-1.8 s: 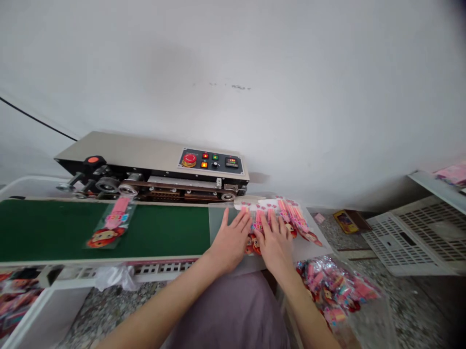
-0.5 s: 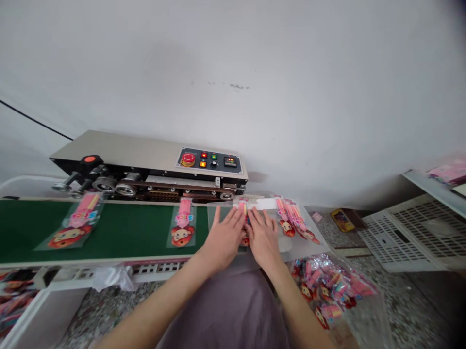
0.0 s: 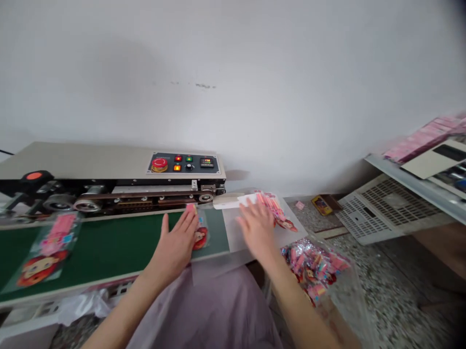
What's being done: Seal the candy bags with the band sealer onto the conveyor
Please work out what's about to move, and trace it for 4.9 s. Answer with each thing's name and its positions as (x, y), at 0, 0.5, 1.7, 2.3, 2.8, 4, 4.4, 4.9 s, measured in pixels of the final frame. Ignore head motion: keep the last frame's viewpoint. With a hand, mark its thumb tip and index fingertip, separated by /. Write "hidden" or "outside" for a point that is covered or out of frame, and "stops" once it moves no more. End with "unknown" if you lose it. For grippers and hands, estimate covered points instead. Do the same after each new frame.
pink candy bag: (195, 228) (102, 240) hidden hidden hidden hidden hidden hidden
pink candy bag: (264, 210) (246, 219) (171, 224) (43, 250) hidden hidden hidden hidden
pink candy bag: hidden hidden (235, 219) (219, 222) (202, 223) outside hidden hidden
pink candy bag: hidden hidden hidden (229, 227) (226, 223) (113, 241) (113, 241) hidden
left hand: (195, 232)/(203, 217) (226, 234)/(234, 223) (206, 231)/(210, 219) (220, 229)/(226, 215) (216, 232)/(215, 216) (215, 246)/(220, 231) (218, 251)/(220, 237) (222, 250)/(226, 235)
right hand: (241, 216)/(240, 204) (246, 221)/(247, 208) (231, 218)/(233, 204) (235, 215)/(236, 201) (236, 224)/(232, 209) (251, 222)/(250, 210) (250, 225)/(252, 208) (250, 224)/(249, 211)

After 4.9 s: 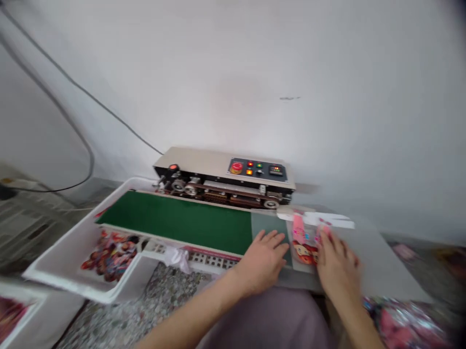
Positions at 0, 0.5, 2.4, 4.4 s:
bunch of pink candy bags: (437, 348) (437, 348) outside (429, 339)
left hand: (287, 261)/(292, 248) (303, 253)/(302, 234) outside outside/(379, 332)
right hand: (321, 246)/(321, 231) (323, 244)/(322, 226) outside unknown

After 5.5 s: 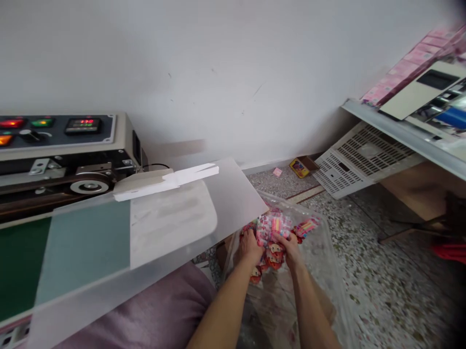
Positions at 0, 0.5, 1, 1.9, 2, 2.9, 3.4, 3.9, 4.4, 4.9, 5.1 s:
bunch of pink candy bags: (271, 240) (274, 249) (303, 284) hidden hidden (120, 222) (94, 230) (29, 247) (80, 239) (79, 239) (90, 233)
pink candy bag: hidden hidden hidden hidden hidden hidden hidden hidden (115, 233) (102, 235) (80, 240)
pink candy bag: hidden hidden hidden hidden hidden hidden hidden hidden hidden (133, 227) (121, 233)
left hand: (262, 250)/(256, 236) (270, 252)/(263, 242) unknown
right hand: (276, 235)/(279, 230) (281, 241)/(279, 238) (305, 268)/(299, 257) (146, 220)/(171, 192) (150, 217)/(175, 187) (193, 191)/(217, 157) (184, 197)/(192, 172) (134, 216)/(137, 200) (143, 220)/(150, 197) (145, 220)/(144, 197) (125, 223)/(127, 200)

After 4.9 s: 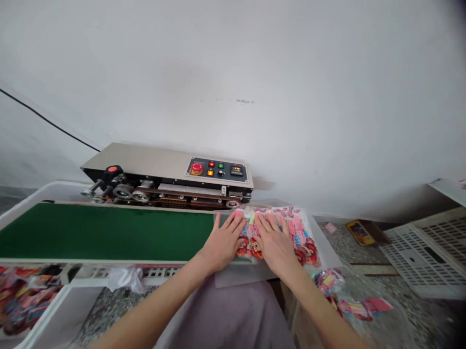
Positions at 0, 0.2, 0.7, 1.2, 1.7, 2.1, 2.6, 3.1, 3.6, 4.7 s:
pink candy bag: (239, 234) (223, 231) (151, 228) (151, 228) hidden hidden hidden hidden hidden hidden
pink candy bag: (253, 236) (244, 236) (248, 239) (226, 233) (150, 230) (150, 230) hidden hidden hidden hidden
pink candy bag: hidden hidden (263, 239) (249, 237) (247, 234) (209, 230) (132, 227) (132, 227) hidden hidden
pink candy bag: hidden hidden hidden hidden (266, 239) (249, 236) (229, 230) (158, 228) (158, 228) hidden
pink candy bag: hidden hidden hidden hidden hidden hidden (254, 234) (246, 232) (184, 231) hidden
pink candy bag: hidden hidden hidden hidden hidden hidden hidden (267, 234) (250, 235) (236, 233)
left hand: (243, 238)/(247, 222) (231, 233)/(232, 218) (253, 243)/(258, 224) (225, 235)/(230, 217) (255, 243)/(256, 226) (232, 232)/(229, 218) (236, 237)/(236, 220) (253, 242)/(253, 226) (263, 246)/(263, 228) (243, 241)/(243, 223)
right hand: (256, 233)/(254, 218) (247, 231)/(245, 216) (265, 233)/(263, 221) (250, 232)/(248, 217) (267, 234)/(265, 222) (254, 231)/(254, 218) (254, 230)/(255, 216) (261, 234)/(264, 218) (283, 236)/(283, 221) (257, 233)/(256, 218)

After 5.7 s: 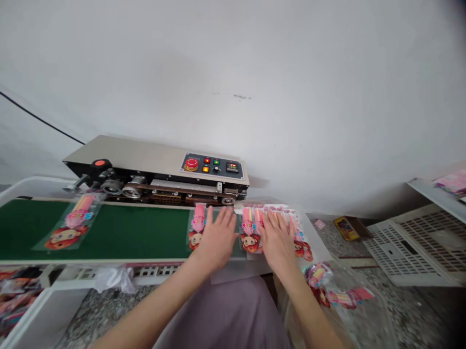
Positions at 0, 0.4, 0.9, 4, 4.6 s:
pink candy bag: (197, 228) (129, 228) (129, 228) hidden hidden
pink candy bag: (250, 231) (230, 229) (163, 228) hidden hidden
pink candy bag: hidden (252, 232) (242, 228) hidden hidden
left hand: (240, 232)/(238, 217) (239, 235)/(239, 220) (250, 240)/(252, 223) (171, 321)/(179, 298) (246, 243)/(246, 224)
right hand: (260, 226)/(259, 213) (257, 230)/(254, 215) (260, 232)/(258, 219) (266, 315)/(257, 293) (264, 314)/(257, 290)

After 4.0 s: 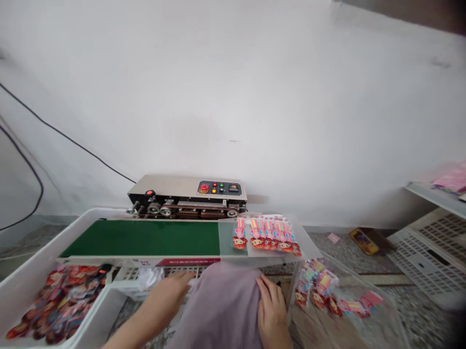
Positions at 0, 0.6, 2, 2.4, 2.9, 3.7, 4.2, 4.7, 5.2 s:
bunch of pink candy bags: (277, 236) (277, 236) (277, 236) (277, 236) (277, 236) (279, 234) (284, 236) (271, 235) (259, 236)
pink candy bag: (240, 234) (238, 231) (96, 229) hidden hidden hidden hidden hidden hidden
pink candy bag: hidden hidden (247, 236) (213, 232) (162, 233) hidden hidden hidden hidden
pink candy bag: hidden hidden (263, 238) (244, 236) (228, 234) (144, 233) (144, 233) hidden hidden
pink candy bag: hidden hidden hidden hidden (246, 237) (243, 233) (231, 234) (181, 232) (181, 232)
pink candy bag: hidden hidden hidden hidden hidden (269, 236) (249, 236) (248, 239) (212, 232)
left hand: (196, 290)/(200, 278) (247, 245)/(248, 231) (254, 241)/(253, 228) (238, 236)/(238, 225) (236, 239)/(235, 227) (253, 242)/(255, 233) (236, 240)/(238, 228) (256, 244)/(256, 233) (225, 236)/(227, 226)
right hand: (264, 298)/(256, 279) (264, 300)/(257, 279) (265, 241)/(265, 229) (254, 236)/(255, 225) (248, 235)/(251, 227) (273, 229)/(263, 223) (248, 232)/(247, 224) (266, 238)/(267, 226) (262, 235)/(265, 225)

